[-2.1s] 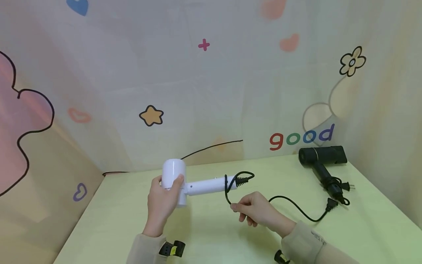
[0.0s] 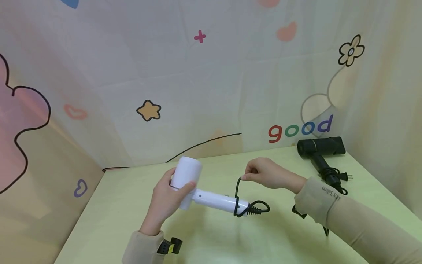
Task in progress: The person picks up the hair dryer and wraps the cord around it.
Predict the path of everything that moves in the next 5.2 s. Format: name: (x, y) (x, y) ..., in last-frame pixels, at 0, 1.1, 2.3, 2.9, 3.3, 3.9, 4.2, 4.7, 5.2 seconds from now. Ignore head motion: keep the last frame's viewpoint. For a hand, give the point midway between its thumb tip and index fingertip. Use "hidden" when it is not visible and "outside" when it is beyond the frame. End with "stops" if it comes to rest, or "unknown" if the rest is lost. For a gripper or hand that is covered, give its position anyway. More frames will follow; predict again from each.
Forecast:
white hair dryer with black cord: (202, 197) (206, 191) (202, 181) (198, 178) (194, 177) (196, 181) (196, 183) (198, 189) (201, 196)
left hand: (192, 172) (189, 173) (186, 170) (183, 168) (179, 168) (182, 169) (183, 170) (186, 172) (191, 175)
right hand: (245, 177) (242, 173) (241, 188) (238, 197) (238, 199) (239, 198) (240, 196) (243, 188) (246, 180)

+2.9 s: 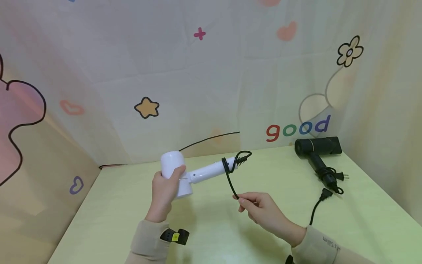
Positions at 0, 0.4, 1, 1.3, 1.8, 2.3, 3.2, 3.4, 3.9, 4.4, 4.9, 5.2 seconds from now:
white hair dryer with black cord: (196, 176) (192, 175) (194, 179) (194, 181) (196, 187) (198, 194) (204, 201) (206, 203) (206, 200) (204, 196) (203, 189) (202, 185)
left hand: (181, 167) (177, 166) (180, 167) (181, 168) (184, 171) (189, 173) (195, 178) (195, 178) (193, 177) (190, 175) (188, 171) (185, 170)
right hand: (236, 195) (236, 197) (236, 197) (237, 195) (241, 187) (244, 179) (247, 174) (246, 174) (245, 175) (243, 180) (241, 184) (241, 186)

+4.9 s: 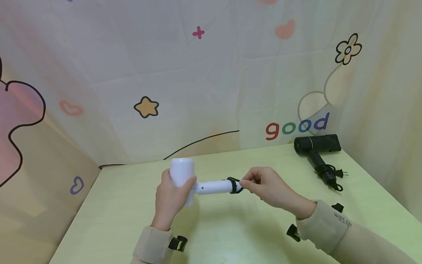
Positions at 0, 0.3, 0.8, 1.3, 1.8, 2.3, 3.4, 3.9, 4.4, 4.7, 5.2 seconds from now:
white hair dryer with black cord: (203, 188) (202, 184) (199, 181) (195, 181) (195, 180) (196, 180) (200, 184) (202, 189) (204, 198) (207, 201) (208, 199)
left hand: (188, 170) (185, 169) (181, 168) (177, 168) (176, 169) (178, 168) (184, 170) (189, 172) (194, 176) stops
right hand: (242, 182) (241, 184) (241, 191) (241, 200) (239, 205) (239, 201) (241, 189) (246, 180) stops

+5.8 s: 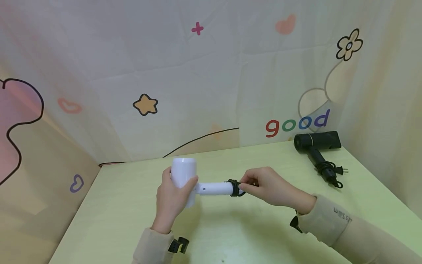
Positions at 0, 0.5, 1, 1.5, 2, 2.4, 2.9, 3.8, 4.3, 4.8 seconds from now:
white hair dryer with black cord: (206, 189) (202, 181) (197, 176) (193, 174) (194, 174) (194, 174) (197, 176) (201, 181) (204, 185) (207, 194)
left hand: (189, 169) (183, 165) (177, 163) (173, 162) (174, 162) (175, 163) (178, 164) (183, 167) (188, 170) (194, 173)
right hand: (240, 185) (239, 185) (239, 188) (242, 198) (243, 201) (242, 198) (241, 195) (240, 190) (245, 185) (244, 181)

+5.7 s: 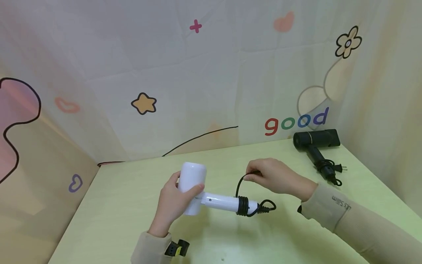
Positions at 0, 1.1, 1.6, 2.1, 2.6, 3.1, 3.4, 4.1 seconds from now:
white hair dryer with black cord: (212, 200) (207, 189) (205, 183) (204, 179) (204, 179) (203, 177) (204, 177) (207, 180)
left hand: (198, 175) (190, 171) (186, 167) (184, 165) (183, 165) (183, 164) (184, 164) (189, 166)
right hand: (246, 177) (240, 184) (240, 185) (239, 190) (236, 197) (234, 198) (234, 197) (235, 191)

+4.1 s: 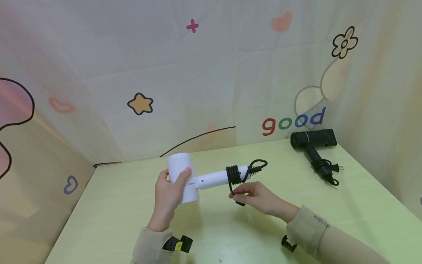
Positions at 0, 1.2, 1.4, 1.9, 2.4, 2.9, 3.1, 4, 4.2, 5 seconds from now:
white hair dryer with black cord: (204, 181) (217, 205) (219, 208) (219, 209) (221, 204) (224, 198) (226, 197) (255, 167) (264, 161) hidden
left hand: (186, 166) (206, 177) (209, 178) (211, 179) (211, 174) (213, 170) (215, 170) (227, 189) (230, 197) unknown
right hand: (233, 192) (247, 202) (247, 204) (242, 198) (239, 199) (243, 202) (245, 201) (267, 174) (274, 168) unknown

